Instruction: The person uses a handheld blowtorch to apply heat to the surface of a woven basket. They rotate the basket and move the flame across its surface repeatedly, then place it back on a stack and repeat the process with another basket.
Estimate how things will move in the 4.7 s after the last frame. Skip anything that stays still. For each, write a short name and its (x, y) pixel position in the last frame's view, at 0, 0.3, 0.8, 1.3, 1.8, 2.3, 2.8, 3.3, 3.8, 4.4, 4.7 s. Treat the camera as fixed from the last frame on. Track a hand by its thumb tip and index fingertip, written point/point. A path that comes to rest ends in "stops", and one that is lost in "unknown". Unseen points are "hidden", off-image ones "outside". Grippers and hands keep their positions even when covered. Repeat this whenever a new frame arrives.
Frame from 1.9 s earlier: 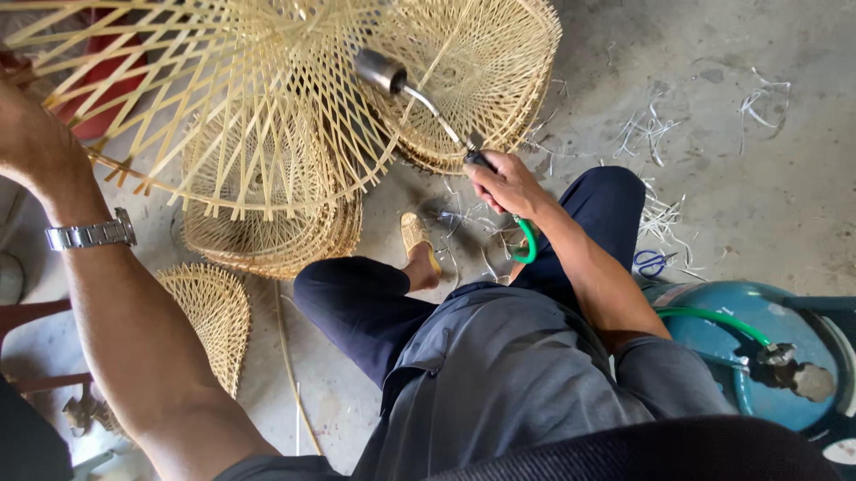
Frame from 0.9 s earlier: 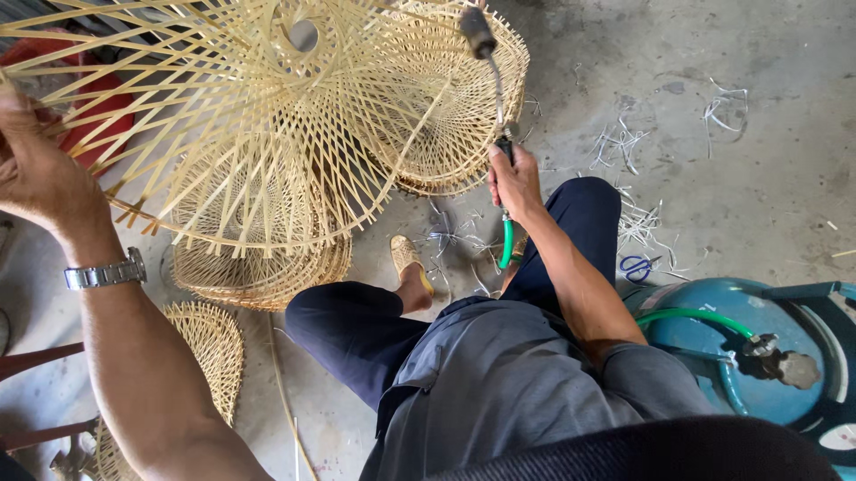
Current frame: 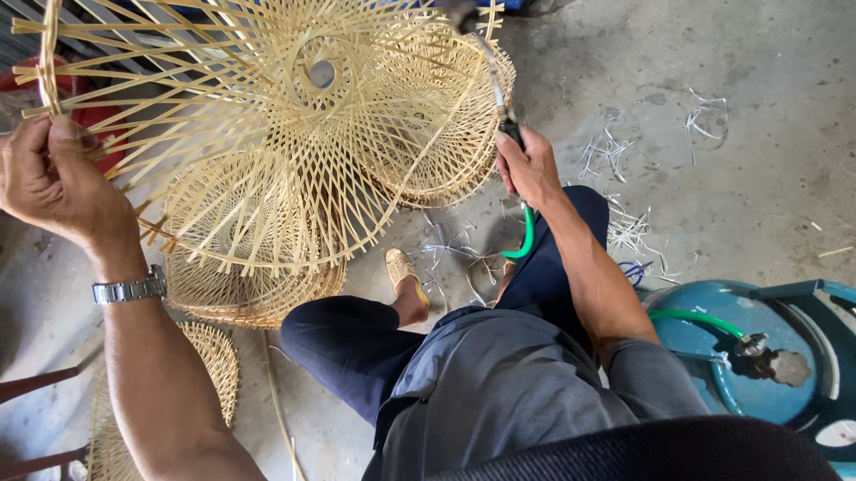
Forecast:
blowtorch with green hose: (496, 83) (487, 51) (458, 105) (431, 56) (425, 156) (453, 88) (476, 112) (494, 125) stops
woven bamboo basket: (318, 75) (327, 82) (340, 86) (350, 91) (337, 84) (335, 86) (283, 116) (226, 189) (235, 237) (228, 230) (178, 211)
left hand: (60, 131)/(67, 120) (74, 126)/(79, 119) (95, 123)/(99, 116) (117, 113)/(123, 108) (107, 97)/(112, 94) (112, 96)/(115, 93) (71, 127)/(79, 133) (77, 201)/(84, 209) (160, 293)/(150, 297) (143, 290)/(113, 280) (118, 326)/(89, 322)
right hand: (499, 129)/(502, 148) (493, 103)/(496, 122) (474, 154)/(479, 167) (442, 131)/(446, 138) (452, 201)/(458, 209) (456, 157)/(462, 169) (489, 172)/(497, 185) (502, 173)/(508, 188) (495, 168)/(501, 180) stops

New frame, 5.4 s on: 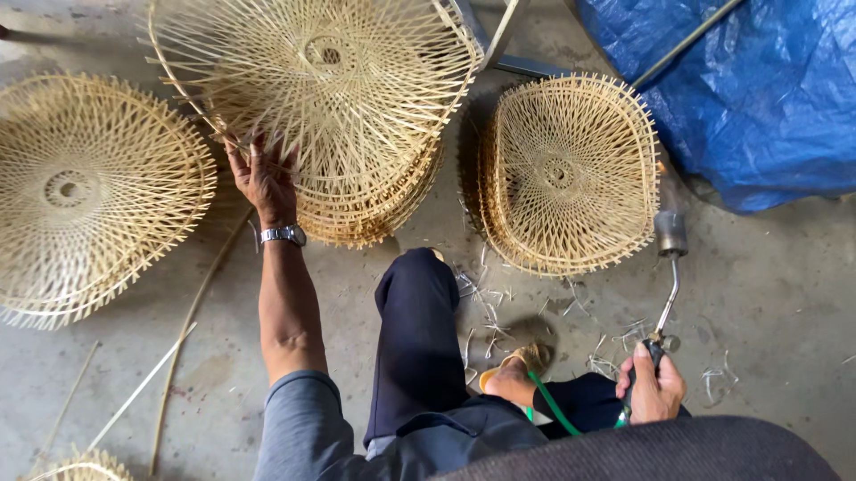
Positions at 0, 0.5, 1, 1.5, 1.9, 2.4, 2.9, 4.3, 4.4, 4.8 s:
blowtorch with green hose: (667, 306) (644, 292) (630, 286) (623, 290) (619, 289) (622, 288) (635, 293) (656, 270) (658, 270) (677, 286)
woven bamboo basket: (325, 55) (339, 99) (342, 103) (333, 100) (340, 90) (348, 80) stops
woven bamboo basket: (558, 172) (558, 172) (558, 172) (558, 172) (558, 172) (558, 172) (558, 172) (530, 151) (534, 150) (544, 143)
left hand: (252, 148)/(226, 132) (289, 159)/(270, 150) (312, 173)/(287, 163) (309, 171)/(287, 161) (310, 172)/(288, 162) (325, 209)/(301, 198) (366, 247)/(360, 234) (534, 254)/(545, 231) (533, 254)/(543, 230) (544, 216)/(553, 207)
right hand: (639, 347)/(632, 359) (624, 337)/(619, 346) (614, 328)/(608, 337) (608, 332)/(603, 339) (605, 332)/(599, 339) (606, 331)/(601, 340) (611, 329)/(606, 333) (624, 301)/(623, 294) (623, 302)/(622, 297) (635, 309)/(635, 308)

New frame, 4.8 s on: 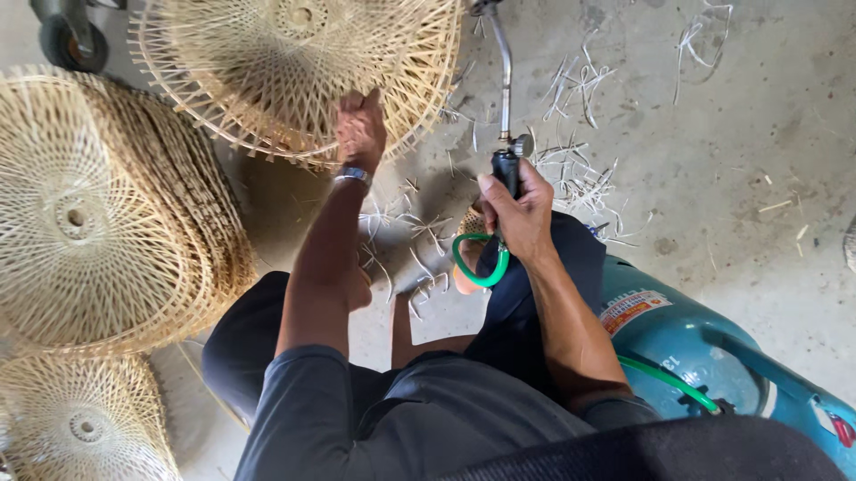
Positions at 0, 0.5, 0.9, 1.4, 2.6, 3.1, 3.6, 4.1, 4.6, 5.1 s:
blowtorch with green hose: (506, 100) (563, 99) (496, 152) (455, 239) (517, 192) (470, 223) (557, 190) (509, 230) (491, 201) (518, 168)
woven bamboo basket: (302, 19) outside (268, 177) (266, 314) (286, 266) (280, 283) (251, 260) (247, 258) (226, 230) (179, 214)
left hand: (376, 107)/(373, 87) outside outside outside outside outside outside outside outside outside
right hand: (483, 181)/(489, 171) (526, 174)/(528, 171) (505, 225)/(503, 235) (486, 302)/(491, 293) (525, 282)/(533, 265) (511, 303)/(516, 279) (548, 271)/(553, 270) (535, 305)/(547, 285) (513, 274)/(520, 260) (536, 257)/(536, 249)

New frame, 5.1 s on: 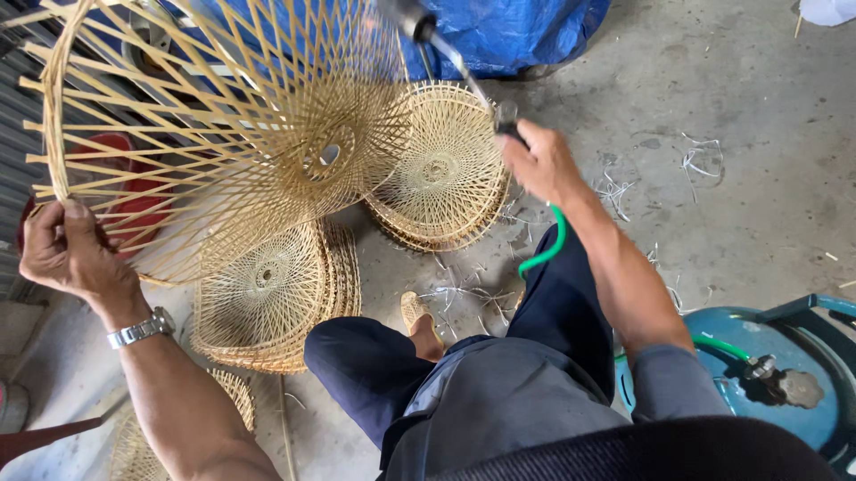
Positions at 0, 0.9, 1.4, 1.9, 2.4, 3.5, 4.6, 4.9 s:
blowtorch with green hose: (475, 88) (470, 107) (476, 109) (452, 115) (466, 100) (471, 91) (473, 161) (456, 161)
woven bamboo basket: (328, 154) (296, 150) (281, 141) (287, 146) (285, 149) (289, 145) (285, 95) (260, 65)
left hand: (76, 207)/(83, 208) (22, 259)/(33, 269) (10, 269)/(24, 272) (13, 276)/(29, 280) (6, 282)/(27, 285) (19, 270)/(39, 274) outside/(14, 248) outside
right hand: (499, 146)/(505, 154) (497, 151)/(505, 166) (492, 146)/(503, 164) (481, 157)/(488, 169) (484, 143)/(489, 153) (490, 137)/(496, 147) (482, 202)/(487, 218) (469, 211)/(475, 226)

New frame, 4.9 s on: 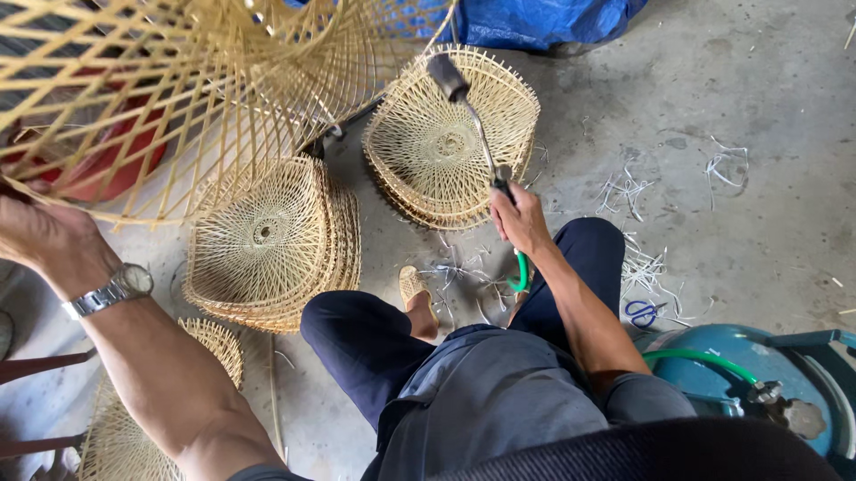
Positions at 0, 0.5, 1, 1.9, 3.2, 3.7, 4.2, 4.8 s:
blowtorch with green hose: (484, 143) (507, 131) (506, 125) (451, 163) (416, 156) (403, 165) (399, 215) (424, 200)
woven bamboo basket: (288, 13) (304, 13) (308, 12) (290, 55) (296, 76) (325, 62) (334, 71) (345, 69)
left hand: outside outside/(16, 152) outside/(14, 161) outside/(10, 152) (57, 113)/(65, 110) (111, 114)/(117, 106) (103, 115)/(110, 106) (72, 112)/(80, 99)
right hand: (491, 197)/(495, 213) (509, 180)/(509, 192) (507, 170)/(508, 184) (471, 199)/(481, 212) (435, 201)/(441, 211) (435, 221)/(437, 231) (440, 253)/(444, 259) (449, 249)/(454, 261)

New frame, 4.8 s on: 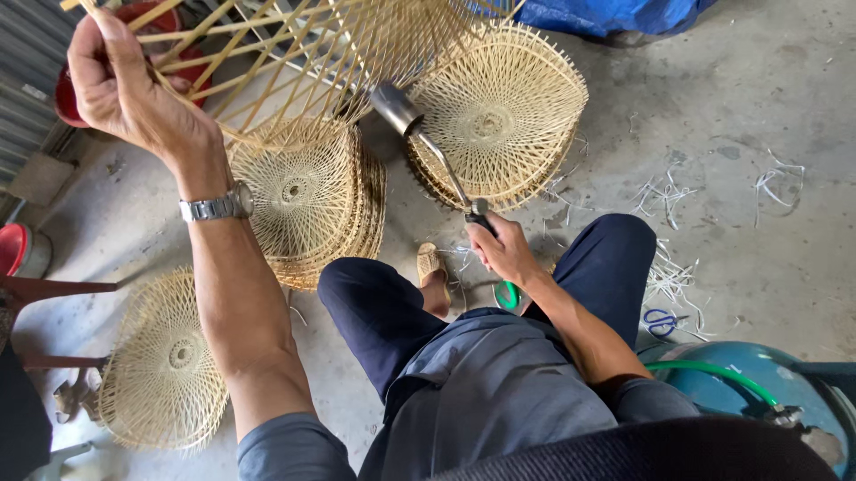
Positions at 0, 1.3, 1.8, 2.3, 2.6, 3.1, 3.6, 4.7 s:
blowtorch with green hose: (449, 172) (469, 142) (445, 153) (467, 106) (612, 1) (617, 42) (575, 63) (539, 59)
woven bamboo basket: (388, 20) (454, 8) (448, 32) (423, 113) (447, 156) (446, 196) (489, 193) (523, 171)
left hand: (103, 28)/(111, 16) (184, 73)/(193, 71) (247, 84)/(248, 81) (294, 96)/(289, 92) (323, 97)/(318, 94) (327, 104)/(328, 109) (401, 140)/(413, 144) (541, 111)/(531, 107)
right hand: (469, 226)/(472, 238) (503, 206)/(501, 202) (481, 208)/(480, 199) (516, 164)/(525, 162) (592, 99)/(624, 88) (603, 135)/(626, 106) (589, 147)/(606, 115) (567, 120)/(580, 98)

